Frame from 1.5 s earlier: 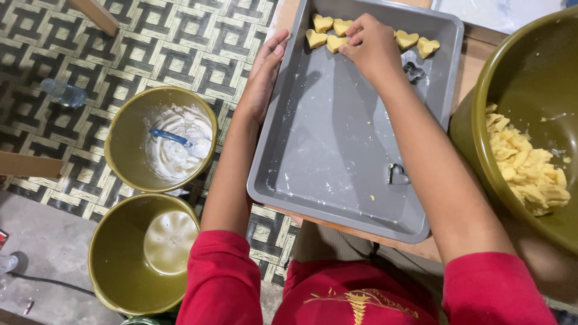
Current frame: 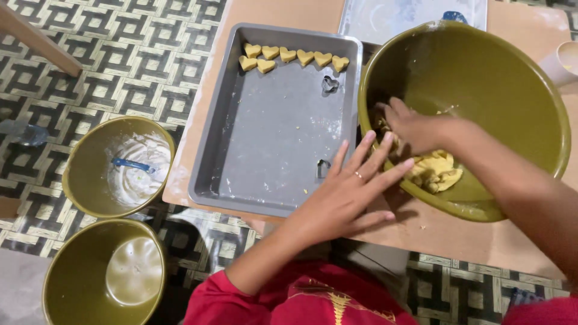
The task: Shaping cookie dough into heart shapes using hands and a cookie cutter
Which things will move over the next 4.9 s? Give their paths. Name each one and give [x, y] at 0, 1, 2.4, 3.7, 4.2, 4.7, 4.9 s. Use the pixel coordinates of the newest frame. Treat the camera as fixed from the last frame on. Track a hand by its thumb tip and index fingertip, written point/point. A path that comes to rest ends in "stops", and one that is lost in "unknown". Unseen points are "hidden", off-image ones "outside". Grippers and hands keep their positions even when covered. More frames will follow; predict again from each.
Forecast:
crumbly mass of yellow dough: [426, 164] [415, 147] [414, 151] [417, 140] [405, 139] [415, 140] [421, 134]
left hand: [392, 217]/[409, 164] [394, 205]/[411, 160] [394, 196]/[411, 160] [395, 195]/[410, 157] [398, 200]/[411, 158] [399, 195]/[411, 155] [397, 195]/[410, 155]
right hand: [397, 157]/[381, 102] [417, 135]/[423, 133] [408, 163]/[399, 118] [419, 172]/[414, 113] [430, 156]/[415, 145] [419, 148]/[417, 142] [431, 131]/[433, 107]

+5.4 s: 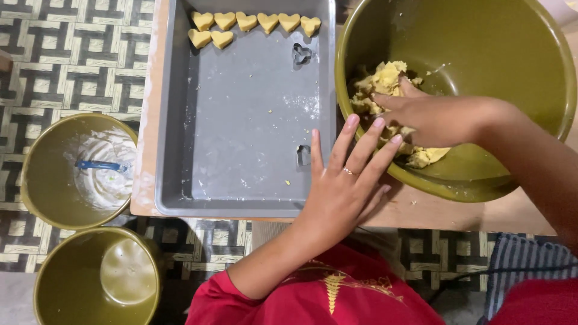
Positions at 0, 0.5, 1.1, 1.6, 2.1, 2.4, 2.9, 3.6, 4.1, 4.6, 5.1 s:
right hand: [420, 134]/[378, 122] [384, 91]/[378, 65] [405, 72]/[393, 64] [399, 69]/[400, 55] [389, 80]/[387, 67] [398, 77]/[392, 61] [423, 80]/[419, 54] [431, 77]/[450, 52] [433, 80]/[446, 63] [442, 69]/[425, 72] [423, 89]/[423, 64]

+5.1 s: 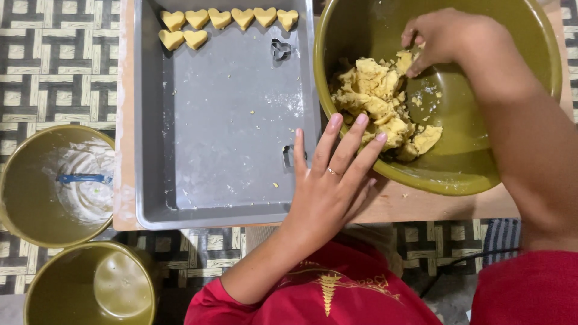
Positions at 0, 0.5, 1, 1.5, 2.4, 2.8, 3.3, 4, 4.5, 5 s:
small lump of yellow dough: hidden hidden hidden [391, 61] [397, 38] [437, 21] outside outside outside outside
right hand: [407, 79]/[406, 52] [409, 52]/[413, 38] [377, 79]/[381, 58] [376, 79]/[377, 60] [388, 34]/[386, 33] outside/[420, 13] outside outside outside outside

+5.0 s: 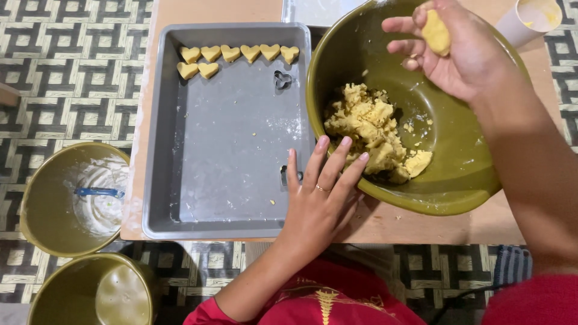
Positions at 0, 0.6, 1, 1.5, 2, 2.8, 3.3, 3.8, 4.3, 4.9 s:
small lump of yellow dough: [436, 32] [399, 39] [431, 33] [433, 27] [432, 39] [398, 44] [392, 35] [390, 39] [393, 37] [417, 23]
right hand: [428, 2]/[417, 24] [399, 28]/[383, 19] [424, 2]/[415, 19] [429, 3]/[410, 15] outside/[418, 33] [401, 13]/[381, 36] [388, 34]/[379, 21] [382, 64]/[376, 19] [377, 65]/[373, 18] [396, 22]/[396, 15]

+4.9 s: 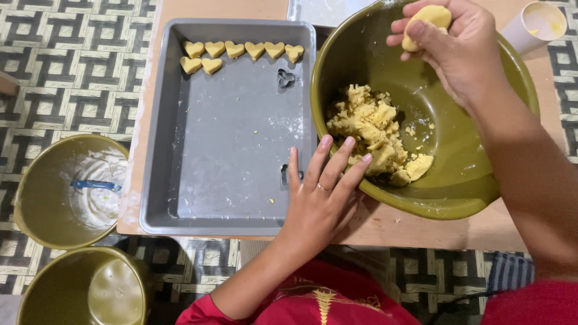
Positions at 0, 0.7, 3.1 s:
small lump of yellow dough: [426, 25] [421, 18] [413, 27]
right hand: [405, 24]/[406, 17] outside [401, 26]/[410, 7]

